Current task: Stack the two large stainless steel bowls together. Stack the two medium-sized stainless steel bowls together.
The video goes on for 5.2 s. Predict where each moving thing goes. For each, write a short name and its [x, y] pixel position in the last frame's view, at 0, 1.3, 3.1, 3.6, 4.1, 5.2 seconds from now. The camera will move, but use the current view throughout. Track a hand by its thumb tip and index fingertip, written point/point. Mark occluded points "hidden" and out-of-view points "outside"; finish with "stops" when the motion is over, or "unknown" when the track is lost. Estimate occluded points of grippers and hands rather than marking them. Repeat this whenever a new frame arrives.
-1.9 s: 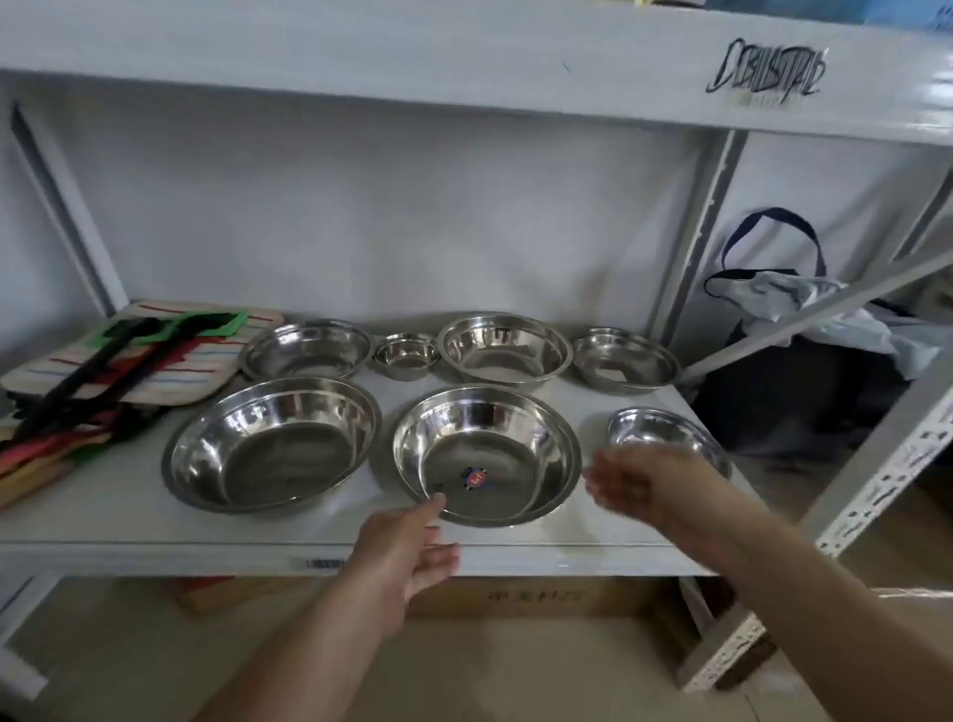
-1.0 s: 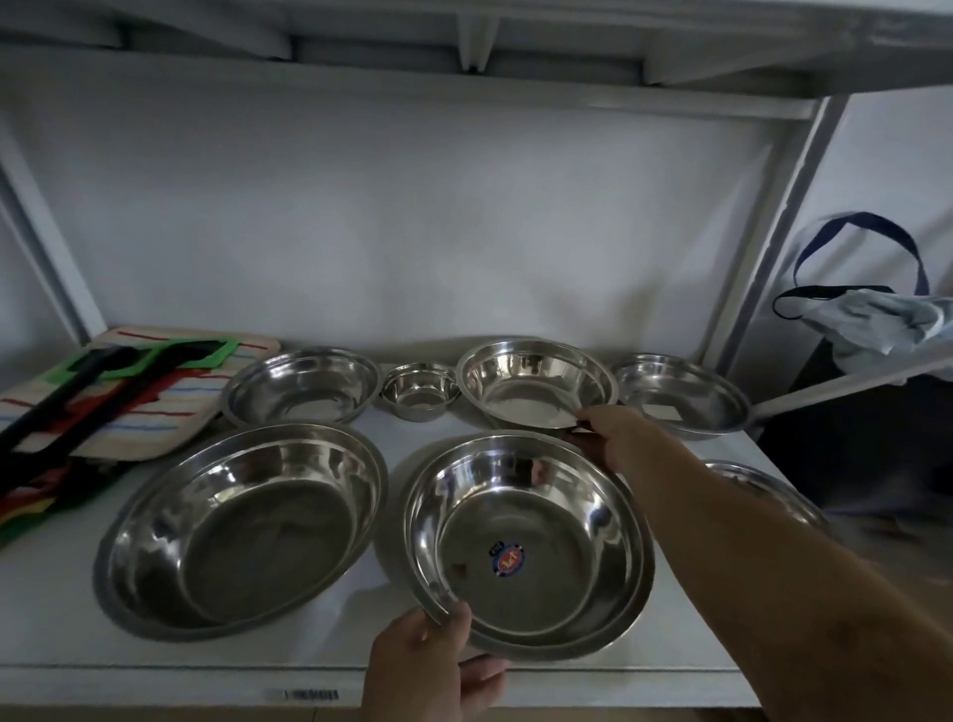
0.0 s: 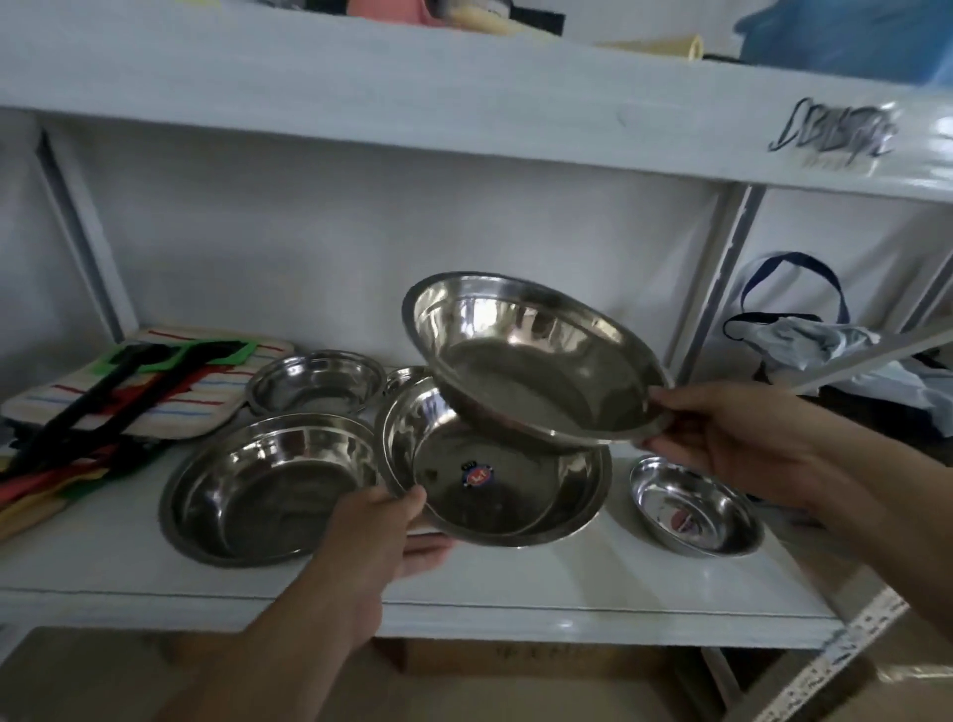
large plain steel bowl: [536, 362] [237, 431] [280, 501] stops
medium plain steel bowl: [317, 386] [317, 386] [317, 386] [327, 369] [339, 352] [444, 392]
medium steel bowl with white label: [643, 400] [643, 400] [643, 400] [643, 400] [655, 430] [555, 330]
left hand: [425, 498]/[437, 496] [125, 452]/[167, 465] unknown
right hand: [645, 402]/[625, 410] [374, 450]/[376, 446] [581, 430]/[580, 428] [590, 399]/[594, 406] [631, 449]/[635, 445] [630, 384]/[608, 388]

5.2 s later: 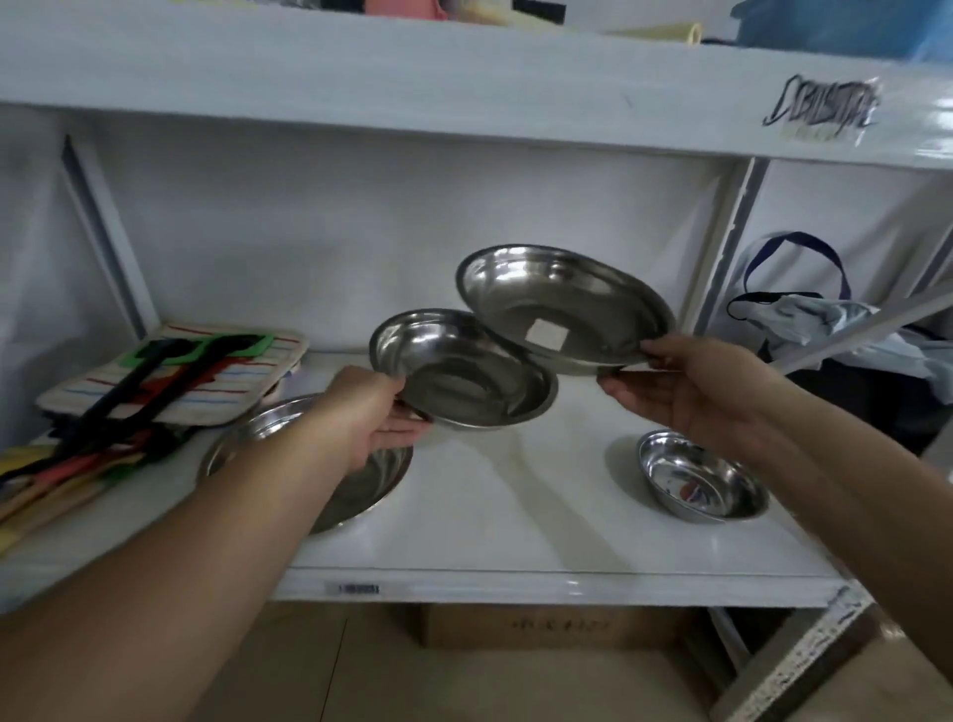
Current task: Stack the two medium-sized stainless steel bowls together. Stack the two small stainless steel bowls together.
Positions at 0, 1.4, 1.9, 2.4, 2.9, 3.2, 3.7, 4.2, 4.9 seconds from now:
medium steel bowl with white label: [566, 308] [516, 479] stops
smallest steel bowl: [444, 378] [444, 378] [444, 378] [444, 378] [444, 378] [444, 378] [444, 378] [456, 365] [667, 384]
small steel bowl with red sticker: [701, 478] [701, 478] [701, 478] [701, 478] [701, 478] [701, 478] [701, 478] [697, 480] [786, 363]
left hand: [403, 378]/[412, 394] [435, 491]/[445, 487] [442, 502]/[444, 499] [434, 503]/[431, 512] [434, 475]/[445, 495] [442, 426]/[452, 440] [433, 373]/[425, 369] [430, 378]/[426, 376] [629, 413]/[629, 408]
right hand: [639, 353]/[618, 360] [597, 489]/[601, 480] [585, 495]/[590, 480] [590, 490]/[608, 480] [616, 475]/[628, 463] [644, 481]/[641, 471] [709, 431]/[719, 426] [760, 500]/[761, 499] [837, 414]/[833, 418]

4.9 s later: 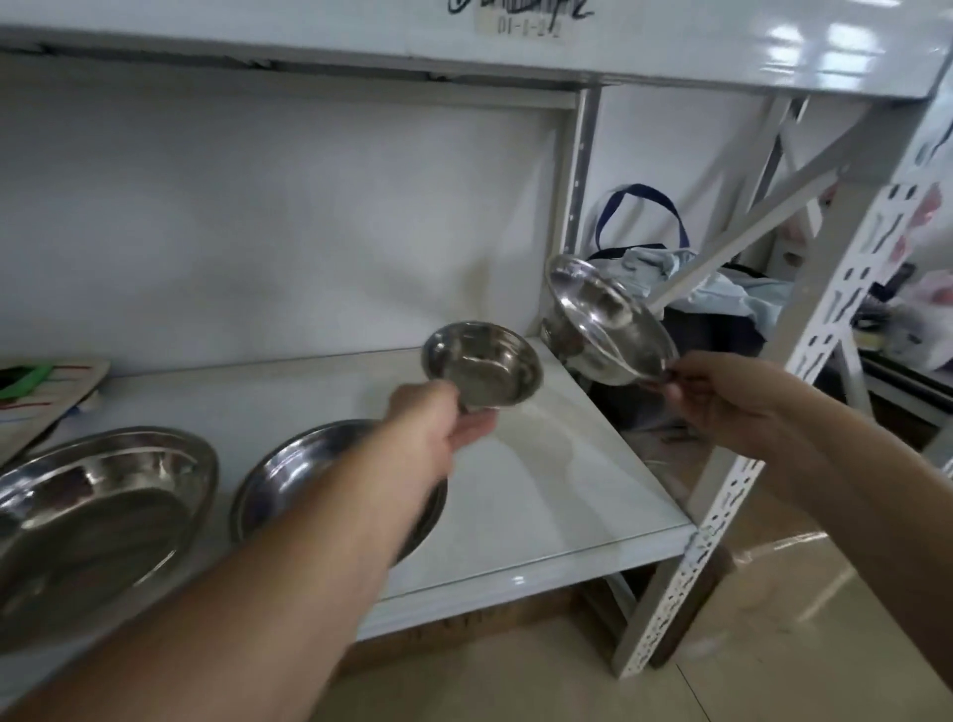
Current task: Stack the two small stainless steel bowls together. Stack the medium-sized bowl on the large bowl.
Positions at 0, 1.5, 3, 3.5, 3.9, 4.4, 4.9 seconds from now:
large plain steel bowl: [86, 529] [86, 529] outside outside stops
medium steel bowl with white label: [328, 491] [341, 504] [291, 501] stops
smallest steel bowl: [481, 365] [615, 458] stops
small steel bowl with red sticker: [608, 322] [498, 446] [486, 457] [495, 455] stops
left hand: [464, 399]/[469, 392] [292, 568]/[306, 565] outside/[2, 617] [220, 575]/[235, 567] [210, 577]/[226, 584] outside [198, 550]/[208, 545]
right hand: [661, 368]/[657, 374] [527, 488]/[534, 479] [447, 483]/[450, 500] [490, 499]/[486, 503] [494, 508]/[486, 525] [394, 665]/[393, 662] [403, 475]/[401, 477]

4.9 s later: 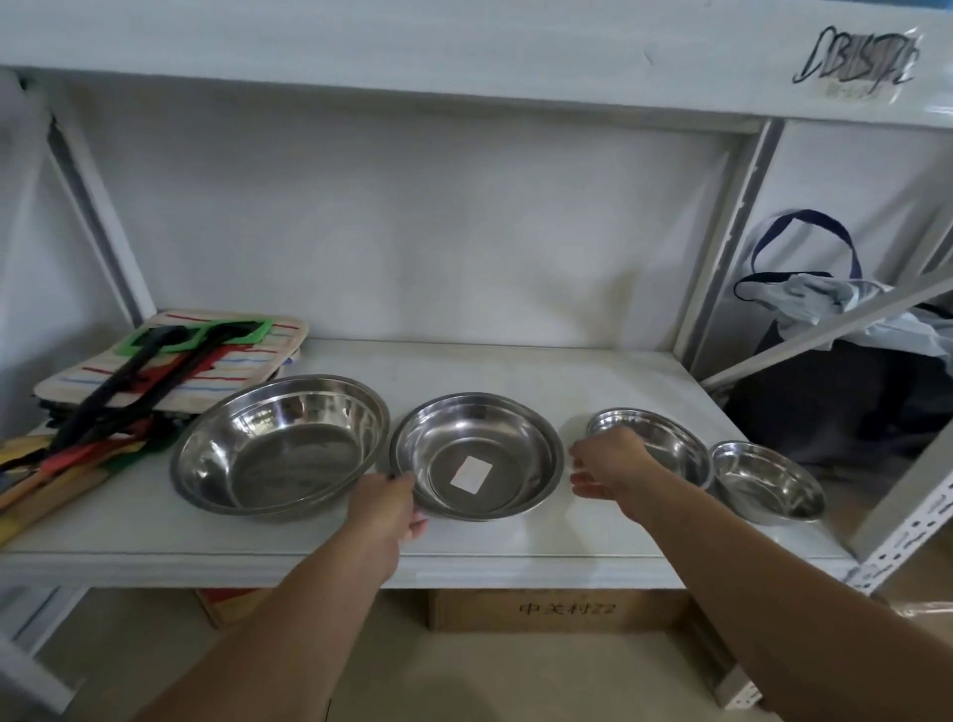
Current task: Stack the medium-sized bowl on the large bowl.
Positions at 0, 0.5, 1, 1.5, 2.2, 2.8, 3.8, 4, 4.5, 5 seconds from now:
large plain steel bowl: [281, 445] [281, 445] [281, 445] [281, 445] [281, 445] [281, 445] [406, 449] [448, 447] [454, 451] hidden
medium steel bowl with white label: [476, 456] [477, 455] [476, 456] [488, 430] [276, 401] [274, 440] [405, 442] [447, 442] [454, 451] [454, 451]
left hand: [412, 480]/[415, 479] [403, 480]/[414, 477] [404, 480]/[417, 479] [414, 451]/[422, 448] [184, 414]/[185, 421] [205, 440]/[179, 451] [316, 454]/[316, 450] [360, 449]/[361, 448] [389, 426]/[352, 400] [638, 487]/[627, 500]
right hand: [573, 453]/[570, 455] [564, 464]/[558, 463] [562, 464]/[557, 467] [579, 436]/[574, 437] [378, 402]/[377, 399] [365, 429]/[360, 424] [500, 447]/[502, 447] [543, 454]/[545, 456] [555, 441]/[563, 444] [788, 511]/[788, 521]

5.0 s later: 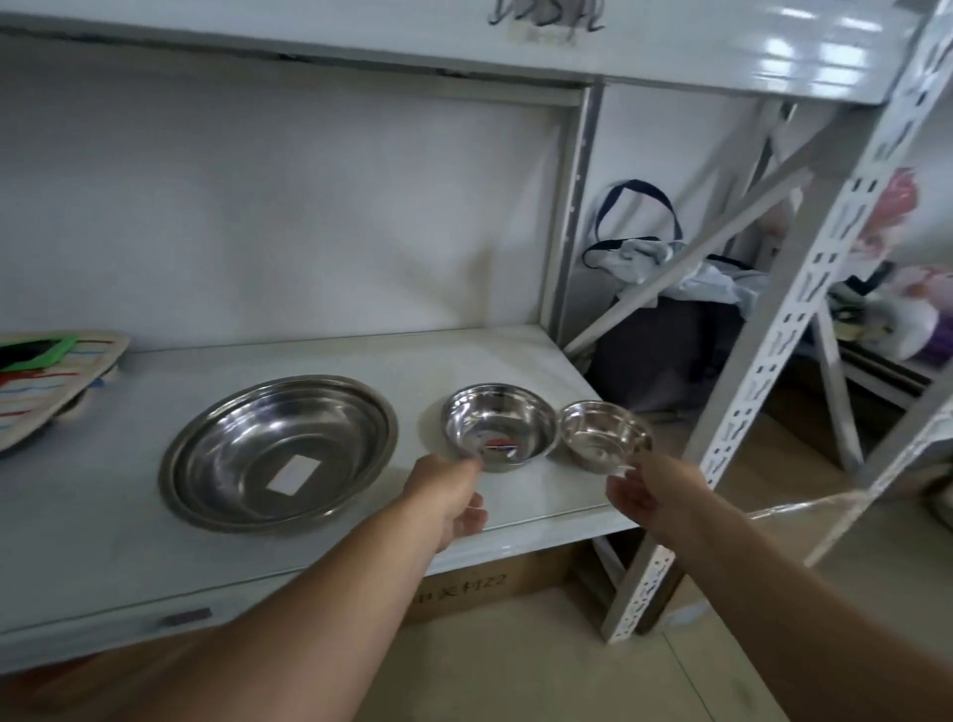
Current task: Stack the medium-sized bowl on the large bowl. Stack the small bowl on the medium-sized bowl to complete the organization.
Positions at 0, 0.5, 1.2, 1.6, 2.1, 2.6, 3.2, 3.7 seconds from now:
smallest steel bowl: [603, 435] [604, 434] [512, 355] [425, 343] [300, 427] [286, 451] [296, 450] [301, 454]
small steel bowl with red sticker: [500, 426] [499, 425] [287, 405] [285, 450] [276, 468] [276, 468] [290, 460] [295, 463]
left hand: [479, 462]/[471, 477] [478, 456]/[476, 466] [239, 426]/[241, 444] [228, 468]/[225, 491] [171, 468]/[182, 483] [173, 441]/[156, 456] [234, 458]/[203, 449] [242, 467]/[201, 451]
right hand: [618, 459]/[621, 468] [620, 465]/[619, 464] [524, 387]/[524, 391] [442, 372]/[445, 376] [330, 443]/[342, 427] [345, 424]/[345, 428] [339, 443]/[371, 425] [335, 449]/[373, 424]

